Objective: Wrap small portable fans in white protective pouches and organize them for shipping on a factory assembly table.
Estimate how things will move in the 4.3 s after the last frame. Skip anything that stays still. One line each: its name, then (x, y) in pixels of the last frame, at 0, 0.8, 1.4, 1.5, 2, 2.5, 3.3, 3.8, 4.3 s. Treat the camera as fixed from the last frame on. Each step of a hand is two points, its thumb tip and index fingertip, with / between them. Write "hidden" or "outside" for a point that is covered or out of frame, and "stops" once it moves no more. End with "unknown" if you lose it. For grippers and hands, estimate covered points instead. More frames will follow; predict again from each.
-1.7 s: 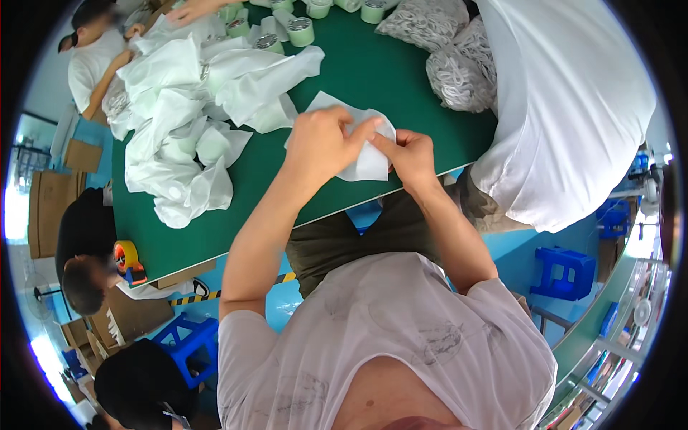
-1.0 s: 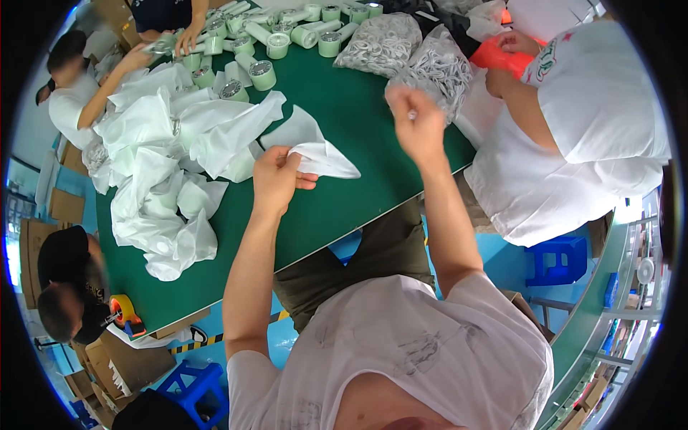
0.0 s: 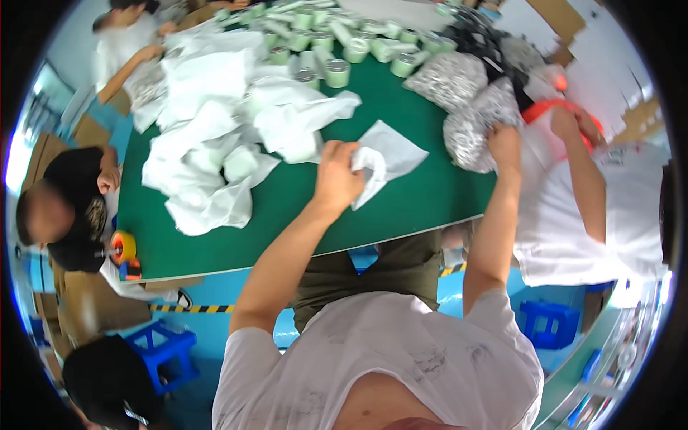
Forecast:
white protective pouch: (383, 159) (403, 159) (384, 173) (389, 167) (396, 144) (391, 178) (393, 179) (390, 162) (398, 178)
mint green handheld fan: (335, 69) (335, 69) (335, 69) (335, 69) (335, 69) (346, 72) (351, 56) (413, 206) (409, 213)
left hand: (355, 167)/(357, 147) (379, 162)/(375, 152) (373, 162)/(370, 151) (381, 146)/(375, 137) (379, 118)/(376, 110) (390, 180)/(390, 164) (382, 172)/(382, 156) (395, 172)/(392, 160) (392, 185)/(396, 166)
right hand: (491, 131)/(494, 129) (415, 198)/(413, 184) (405, 184)/(394, 177) (408, 162)/(395, 153) (408, 121)/(405, 119) (340, 51)/(336, 48) (383, 53)/(380, 42) (421, 240)/(427, 204) (425, 241)/(446, 200)

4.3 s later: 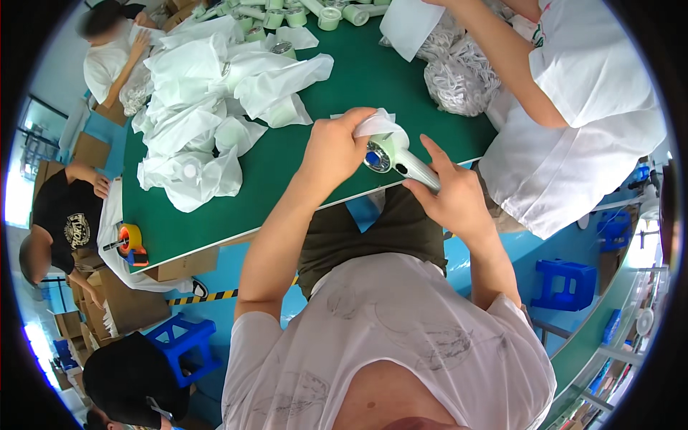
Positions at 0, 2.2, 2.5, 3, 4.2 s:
white protective pouch: (376, 124) (371, 157) (358, 152) (373, 154) (330, 212)
mint green handheld fan: (393, 158) (365, 200) (374, 178) (395, 183) hidden
left hand: (370, 132)/(373, 113) (357, 150)/(362, 152) (349, 145)/(354, 141) (371, 171)/(379, 155) (305, 217)/(254, 129)
right hand: (412, 183)/(426, 138) (395, 217)/(377, 163) (404, 201)/(391, 167) (402, 204)/(411, 165) (353, 178)/(344, 169)

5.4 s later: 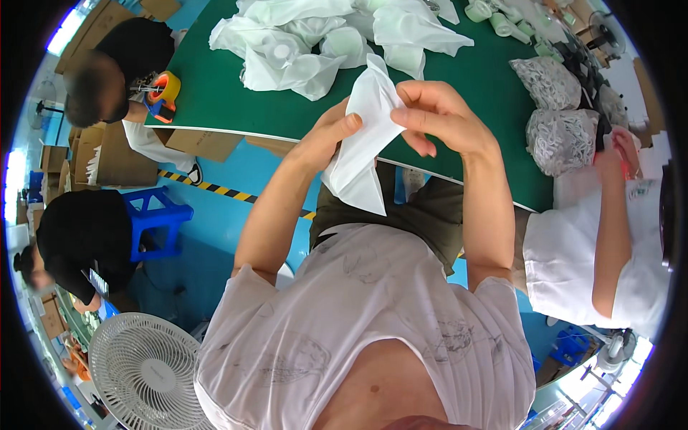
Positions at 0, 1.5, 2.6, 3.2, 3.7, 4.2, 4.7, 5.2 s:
white protective pouch: (363, 138) (207, 77) (195, 36) (195, 36) hidden hidden hidden hidden
white protective pouch: (446, 8) (446, 8) (470, 7) (483, 154) (474, 115) (466, 103) (468, 82) (460, 92)
left hand: (353, 117)/(378, 103) (231, 38)/(228, 39) (464, 115)/(448, 113) (485, 113)/(484, 118) (465, 86)/(457, 68) (484, 153)/(475, 136) (459, 92)/(461, 89) (460, 123)/(463, 111)
right hand: (394, 121)/(409, 124) (446, 134)/(446, 133) (481, 14)/(487, 18) (494, 115)/(487, 115) (494, 151)/(488, 145) (492, 129)/(490, 139) (570, 126)/(570, 123) (560, 135)/(565, 141)

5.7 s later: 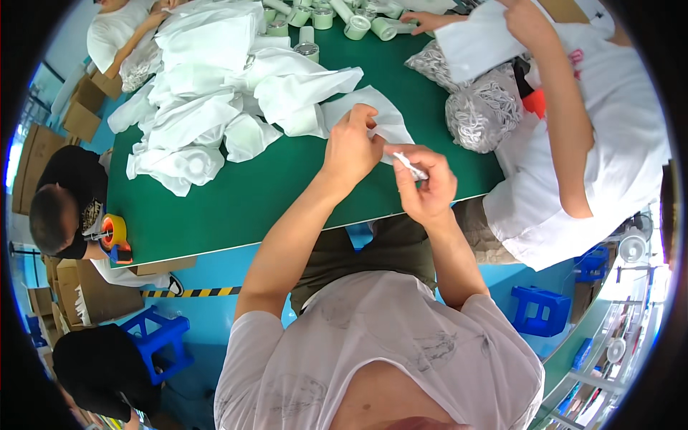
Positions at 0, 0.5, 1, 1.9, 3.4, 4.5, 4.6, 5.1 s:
white protective pouch: (374, 116) (368, 162) (405, 141) (378, 150) (372, 158) (365, 177) (361, 176) (356, 190)
mint green handheld fan: (307, 47) (307, 47) (307, 47) (316, 55) (393, 217) (394, 207) (393, 205) hidden
left hand: (374, 134)/(371, 113) (373, 139)/(375, 129) (391, 96)/(380, 97) (403, 169)/(405, 141) (367, 184)/(377, 174) (382, 223)/(394, 208) (383, 222)/(396, 207) (388, 236)/(400, 229)
right hand: (399, 161)/(410, 155) (395, 158)/(397, 153) (408, 100)/(405, 74) (319, 50)/(302, 46) (416, 234)/(418, 162) (389, 221)/(396, 181) (392, 217)/(402, 170) (397, 225)/(395, 170)

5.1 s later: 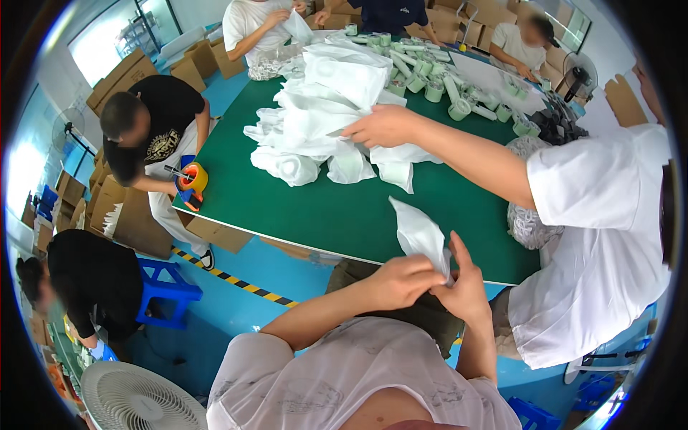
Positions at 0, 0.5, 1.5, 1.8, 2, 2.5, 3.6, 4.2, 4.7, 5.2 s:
white protective pouch: (420, 236) (422, 242) (406, 236) (408, 238) (399, 226) (345, 236) (240, 160) stops
left hand: (431, 281)/(443, 277) (443, 304)/(450, 291) (400, 214)/(409, 216) (401, 226)/(415, 229) (402, 212)/(407, 212) (345, 219)/(336, 200) (232, 104)/(222, 102) (443, 206)/(439, 205) (442, 209)/(435, 209) (436, 219)/(429, 214)
right hand: (439, 279)/(454, 233) (433, 262)/(437, 243) (435, 192)/(436, 170) (414, 173)/(415, 174) (420, 153)/(416, 155) (380, 276)/(376, 246) (408, 248)/(410, 244) (505, 251)/(509, 247) (478, 228)/(482, 222) (420, 199)/(423, 192)

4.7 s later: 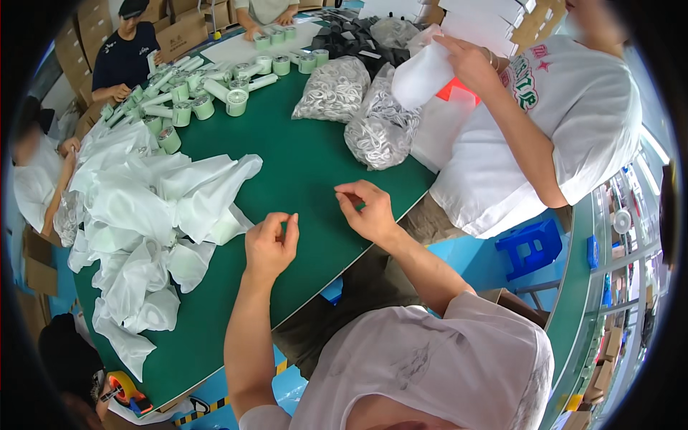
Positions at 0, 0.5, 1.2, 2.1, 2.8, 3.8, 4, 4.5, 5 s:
stack of flat white pouches: hidden hidden hidden hidden hidden hidden hidden (478, 35) (303, 112)
left hand: (294, 217)/(287, 223) (298, 228)/(288, 231) (303, 216)/(293, 224) (301, 219)/(291, 226) (293, 233)/(288, 235) (292, 242)/(289, 239) (289, 247)/(287, 244) (291, 237)/(287, 239) (273, 219)/(277, 205)
right hand: (342, 196)/(339, 188) (266, 237)/(262, 230) (314, 260)/(310, 249) (371, 103)/(394, 95) (411, 47)/(424, 45) (507, 88)/(505, 91) (490, 75)/(491, 78) (473, 44)/(482, 44) (341, 88)/(354, 82)

